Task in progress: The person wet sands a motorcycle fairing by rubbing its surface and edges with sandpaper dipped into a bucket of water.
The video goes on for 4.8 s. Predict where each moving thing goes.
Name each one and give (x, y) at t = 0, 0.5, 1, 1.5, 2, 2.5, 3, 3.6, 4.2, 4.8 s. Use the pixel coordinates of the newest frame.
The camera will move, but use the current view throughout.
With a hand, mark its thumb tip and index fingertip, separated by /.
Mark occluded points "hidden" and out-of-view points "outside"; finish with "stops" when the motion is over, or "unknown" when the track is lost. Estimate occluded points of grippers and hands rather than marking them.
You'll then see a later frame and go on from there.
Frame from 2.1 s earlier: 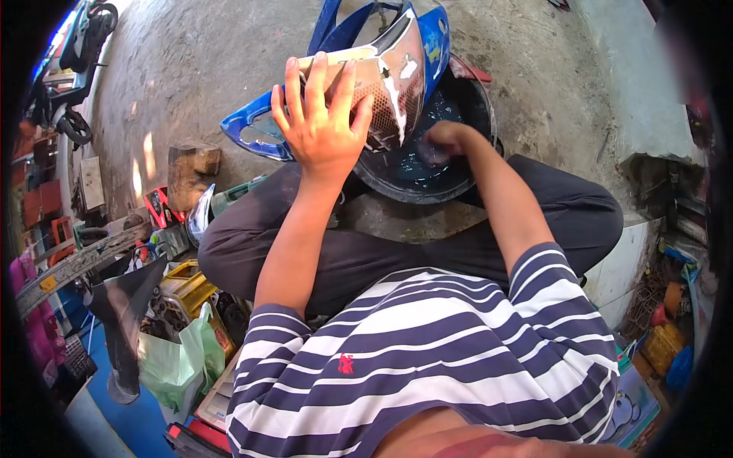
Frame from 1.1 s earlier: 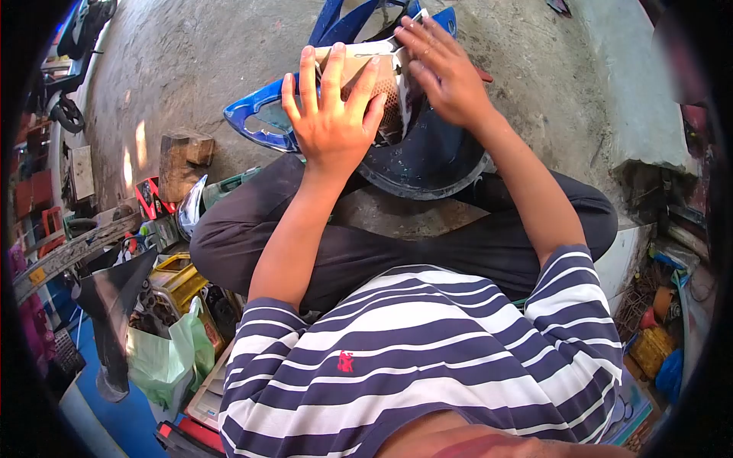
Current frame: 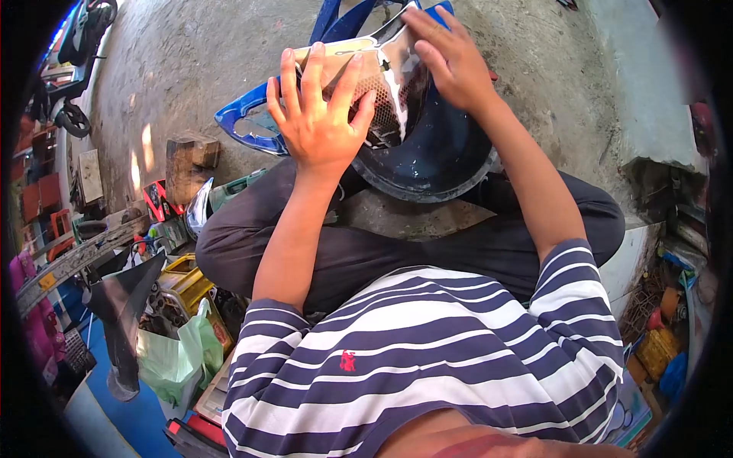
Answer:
right hand: (413, 50)/(402, 21) (439, 119)/(437, 97) (426, 145)/(426, 151) (422, 32)/(405, 49) (418, 45)/(380, 17) (437, 50)/(391, 20) (435, 46)/(396, 11) (433, 52)/(418, 12) (431, 135)/(433, 134) (406, 7)/(391, 23)

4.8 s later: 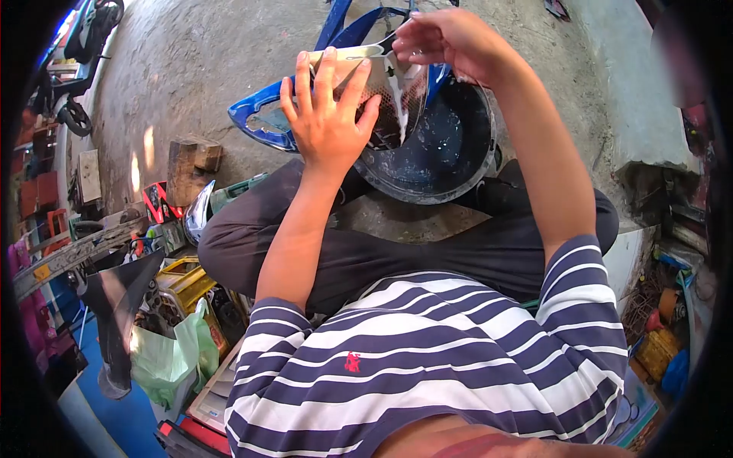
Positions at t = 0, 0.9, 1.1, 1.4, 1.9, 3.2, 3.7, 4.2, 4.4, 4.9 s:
blue and silver motorcycle fairing: (378, 85) (370, 81) (371, 81) (377, 83) (373, 82) (346, 89) (350, 91) (369, 85) (375, 84) (375, 83)
left hand: (374, 97)/(368, 66) (366, 92)/(358, 60) (366, 90)/(355, 61) (368, 93)/(360, 63) (368, 93)/(360, 62) (331, 83)/(308, 47) (356, 94)/(335, 59) (370, 98)/(347, 61) (374, 96)/(352, 58) (374, 97)/(355, 58)
right hand: (411, 17)/(396, 32) (429, 75)/(404, 40) (444, 102)/(441, 92) (442, 130)/(443, 125) (442, 82)/(436, 96) (378, 80)/(385, 38) (397, 87)/(401, 52) (486, 77)/(486, 87) (480, 78)/(476, 89) (497, 71)/(497, 74)

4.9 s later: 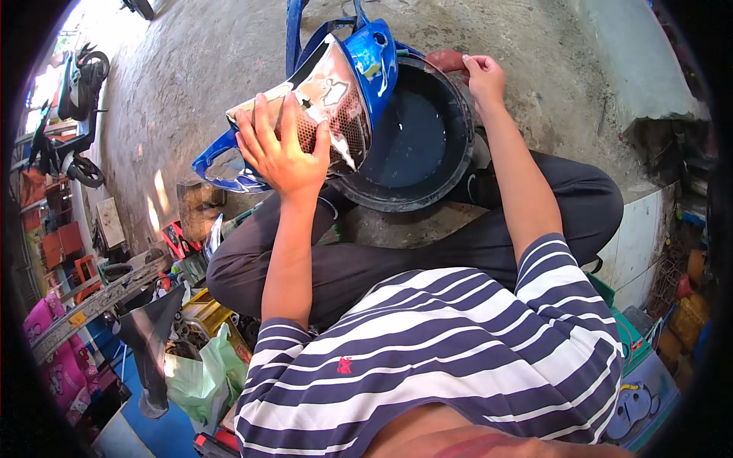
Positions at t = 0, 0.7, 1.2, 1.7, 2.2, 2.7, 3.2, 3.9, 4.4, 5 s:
blue and silver motorcycle fairing: (318, 110) (312, 118) (338, 131) (392, 124) (404, 149) (406, 147) (408, 148) (408, 144) stops
reddish-brown piece of sandpaper: (448, 61) (399, 86) (428, 99) (472, 106) (477, 101) (482, 89) (477, 100) hidden hidden hidden
left hand: (323, 122)/(291, 93) (323, 121)/(286, 91) (358, 120)/(314, 106) (406, 112)/(364, 97) (412, 110)/(364, 89) (409, 130)/(392, 119) (409, 143)/(407, 129) (429, 146)/(423, 127) stops
right hand: (462, 54)/(464, 57) (411, 74)/(409, 56) (445, 77)/(442, 56) (487, 81)/(475, 69) (478, 76)/(479, 56) (467, 83)/(462, 60) (459, 95)/(462, 84) (446, 108)/(442, 97) (452, 95)/(446, 84) (450, 102)/(440, 91)

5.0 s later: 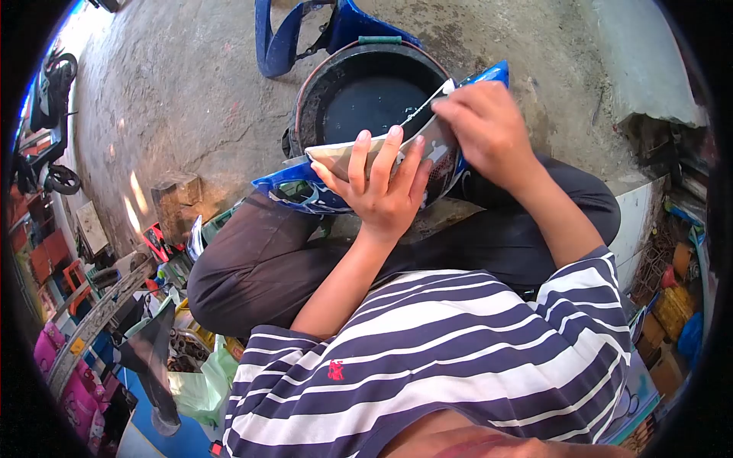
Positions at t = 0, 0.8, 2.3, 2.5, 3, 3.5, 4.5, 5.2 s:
right hand: (454, 115)/(443, 102) (459, 107)/(452, 92) (458, 102)/(454, 90) (467, 96)/(460, 81) (460, 106)/(454, 93) (458, 105)/(451, 92) (457, 104)/(451, 91) (450, 100)/(447, 91)

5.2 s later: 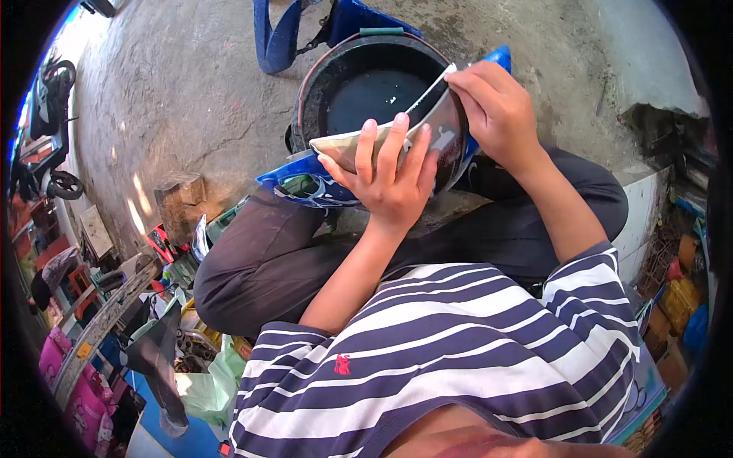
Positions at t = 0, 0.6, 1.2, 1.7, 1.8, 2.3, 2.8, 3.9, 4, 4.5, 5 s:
blue and silver motorcycle fairing: (397, 147) (407, 134) (404, 128) (402, 126) (400, 126) (399, 126) (398, 128) (398, 126) (397, 126) (400, 126) (395, 146)
left hand: (431, 152)/(429, 136) (439, 158)/(429, 144) (425, 127)/(427, 109) (424, 123)/(426, 104) (422, 123)/(426, 106) (423, 123)/(427, 106) (423, 122)/(424, 104) (424, 122)/(426, 103) (423, 122)/(425, 102) (425, 121)/(426, 100) (336, 186)/(352, 146)
right hand: (456, 89)/(452, 80) (455, 89)/(450, 76) (461, 91)/(454, 77) (455, 87)/(450, 73) (454, 90)/(450, 78) (450, 81)/(443, 68) (448, 81)/(445, 71) (456, 78)/(452, 69) (451, 86)/(444, 75) (445, 89)/(441, 81) (459, 87)/(461, 77)

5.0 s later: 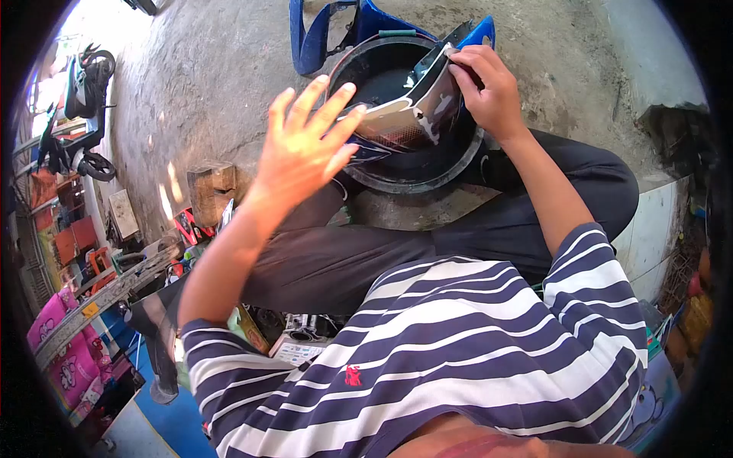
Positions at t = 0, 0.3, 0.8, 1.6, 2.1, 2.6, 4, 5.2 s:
blue and silver motorcycle fairing: (401, 117) (398, 125) (397, 111) (407, 100) (410, 103) (407, 103) stops
left hand: (348, 149)/(361, 110) (346, 151)/(379, 120) (357, 128)/(388, 99) (380, 123)/(408, 88) (381, 119)/(406, 91) (379, 118)/(402, 93) stops
right hand: (454, 66)/(454, 57) (442, 95)/(435, 83) (427, 114)/(415, 102) (448, 87)/(431, 70) (444, 92)/(429, 74) (440, 95)/(425, 79) (436, 99)/(421, 83) (434, 100)/(418, 86)

